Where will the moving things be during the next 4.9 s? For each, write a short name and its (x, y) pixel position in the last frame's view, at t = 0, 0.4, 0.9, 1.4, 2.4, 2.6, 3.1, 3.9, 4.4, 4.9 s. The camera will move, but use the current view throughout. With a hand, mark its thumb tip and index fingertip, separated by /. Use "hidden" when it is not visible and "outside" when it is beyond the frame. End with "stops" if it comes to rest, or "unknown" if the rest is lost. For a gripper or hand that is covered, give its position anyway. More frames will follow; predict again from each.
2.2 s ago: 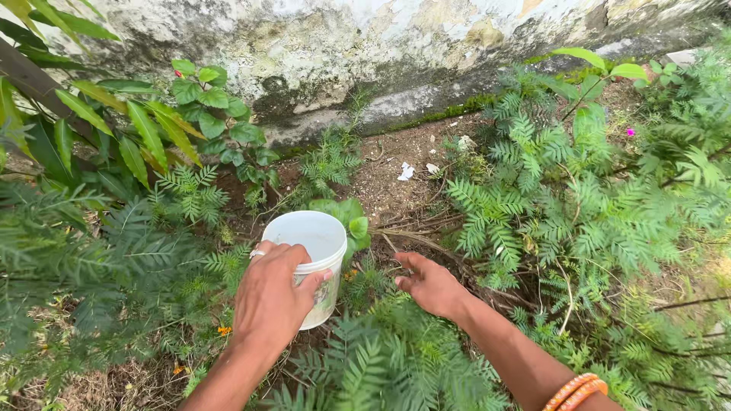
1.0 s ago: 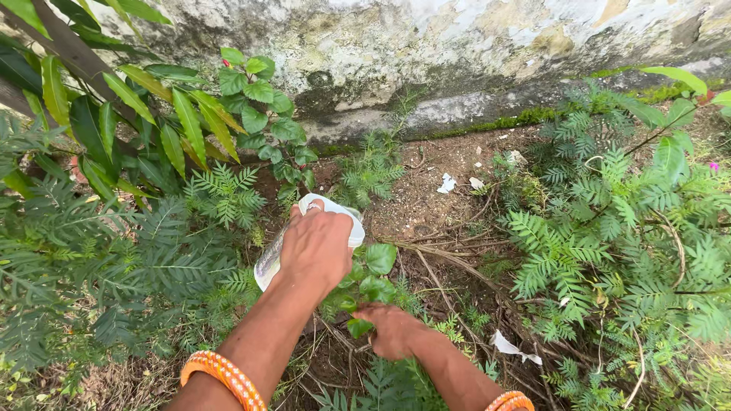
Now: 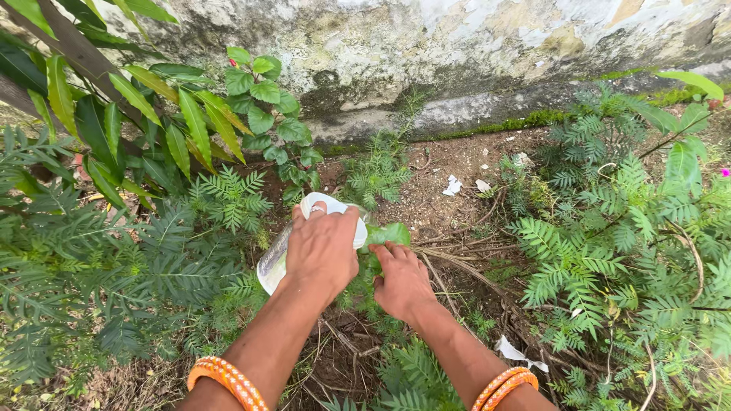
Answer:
small white plastic tub: (312, 240) (312, 236) (274, 289) (217, 329) (253, 239) (253, 262) (234, 251) (218, 266) (204, 289) (177, 331)
left hand: (344, 248)/(349, 220) (337, 248)/(327, 231) (296, 297)/(266, 284) (243, 330)/(217, 303) (272, 220)/(238, 180) (273, 237)/(238, 193) (281, 231)/(245, 178) (242, 256)/(199, 229) (228, 286)/(188, 267) (209, 334)/(173, 332)
right hand: (380, 283)/(374, 245) (375, 299)/(369, 261) (373, 326)/(364, 282) (370, 339)/(355, 298) (332, 279)/(342, 237) (344, 288)/(350, 248) (304, 254)/(319, 220) (366, 273)/(368, 230) (359, 282)/(358, 249) (307, 293)/(298, 256)

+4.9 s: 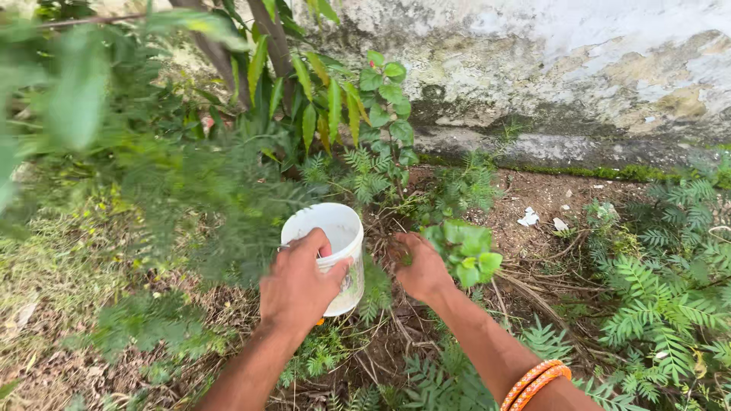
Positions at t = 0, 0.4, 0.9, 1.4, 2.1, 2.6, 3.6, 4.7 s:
small white plastic tub: (326, 256) (277, 303) (182, 346) (136, 378) (132, 384) outside outside hidden
left hand: (347, 266)/(322, 256) (299, 313)/(270, 305) (208, 348)/(179, 351) (165, 376)/(134, 377) (164, 386)/(139, 387) outside outside unknown
right hand: (402, 266)/(399, 234) (340, 262)/(319, 236) (322, 250)/(268, 193) (376, 270)/(379, 244) (270, 331)/(264, 293) (214, 394)/(203, 350) outside outside

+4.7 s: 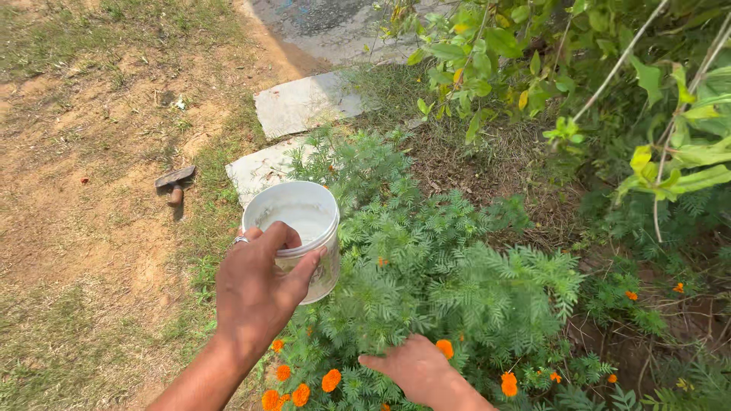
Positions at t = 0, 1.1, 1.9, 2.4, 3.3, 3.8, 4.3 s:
small white plastic tub: (295, 237) (305, 278) (320, 298) (329, 289) (341, 315) (339, 318) (326, 318)
left hand: (317, 255)/(292, 245) (327, 298)/(308, 289) (343, 316)/(323, 307) (351, 306)/(332, 299) (359, 336)/(348, 328) (358, 341)/(347, 333) (345, 338)/(333, 331)
right hand: (405, 377)/(368, 362) (554, 368)/(549, 357) (413, 283)/(414, 254) (398, 355)/(402, 319) outside outside (422, 396)/(405, 342)

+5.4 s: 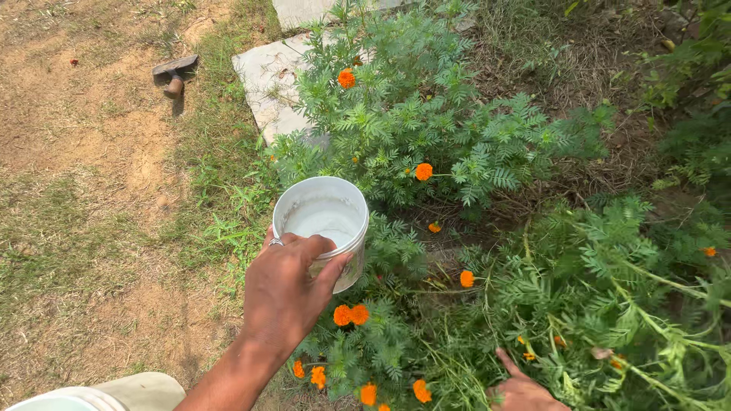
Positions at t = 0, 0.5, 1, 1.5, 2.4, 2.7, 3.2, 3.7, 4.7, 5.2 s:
small white plastic tub: (322, 231) (325, 237) (306, 232) (300, 201) (271, 183) (251, 174) (203, 171) (150, 180) (137, 111) (150, 18)
left hand: (344, 260)/(330, 250) (348, 267)/(333, 255) (332, 266)/(314, 254) (324, 244)/(307, 226) (301, 229)/(285, 209) (286, 211)/(263, 199) (237, 206)/(220, 194) (186, 216)/(164, 199) (170, 146)/(159, 128) (172, 64)/(161, 51)
right hand: (508, 398)/(499, 380) (492, 375)/(482, 355) (455, 310)/(438, 282) (507, 239)/(548, 200) (468, 225)/(479, 186) (421, 232)/(432, 172) (453, 232)/(440, 202) (417, 209)/(423, 162) (403, 162)/(404, 141) (358, 140)/(388, 108)

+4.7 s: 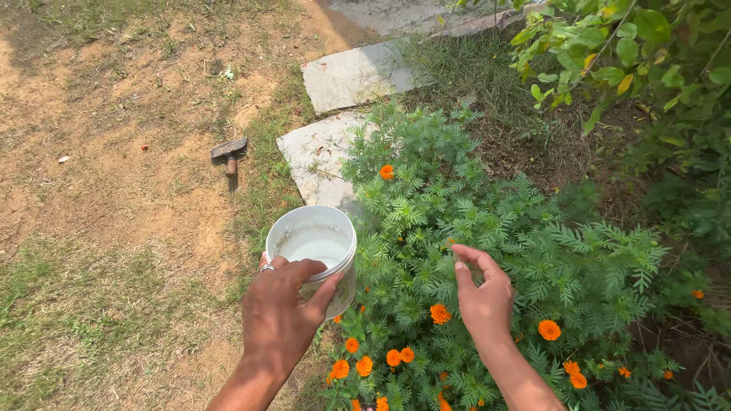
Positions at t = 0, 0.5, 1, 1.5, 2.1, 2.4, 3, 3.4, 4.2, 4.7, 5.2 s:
small white plastic tub: (313, 258) (313, 199) (304, 156) (296, 76) outside outside outside outside outside outside outside
left hand: (335, 279)/(322, 265) (328, 227)/(319, 217) (316, 188)/(309, 173) (304, 103)/(300, 94) outside outside outside outside outside outside outside
right hand: (456, 264)/(455, 247) (416, 238)/(433, 212) (401, 196)/(410, 180) (384, 134)/(394, 122) (327, 42)/(341, 37) outside outside outside outside outside outside

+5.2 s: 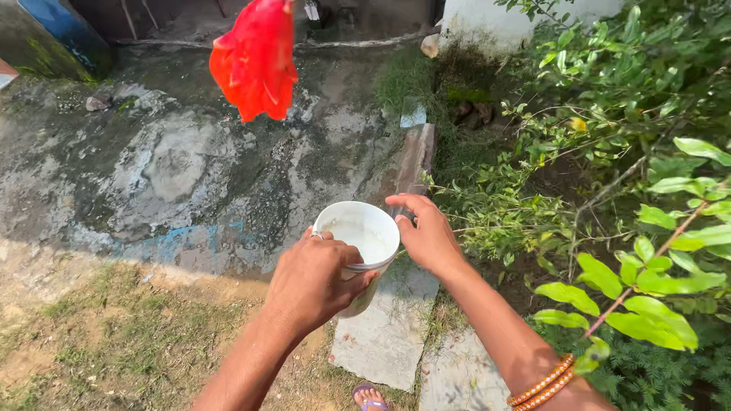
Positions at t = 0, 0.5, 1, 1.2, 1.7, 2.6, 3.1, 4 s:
small white plastic tub: (355, 251) (291, 159) (228, 106) (209, 88) (237, 36) outside outside (458, 6)
left hand: (371, 279)/(353, 271) (295, 181)/(290, 174) (229, 125)/(227, 119) (211, 102)/(209, 99) (234, 49)/(235, 48) outside outside (450, 11)/(450, 11)
right hand: (398, 218)/(389, 200) (369, 168)/(368, 154) (318, 139)/(320, 127) (302, 124)/(306, 113) (322, 80)/(327, 73) (407, 33)/(413, 29) (440, 8)/(448, 8) (478, 43)/(483, 44)

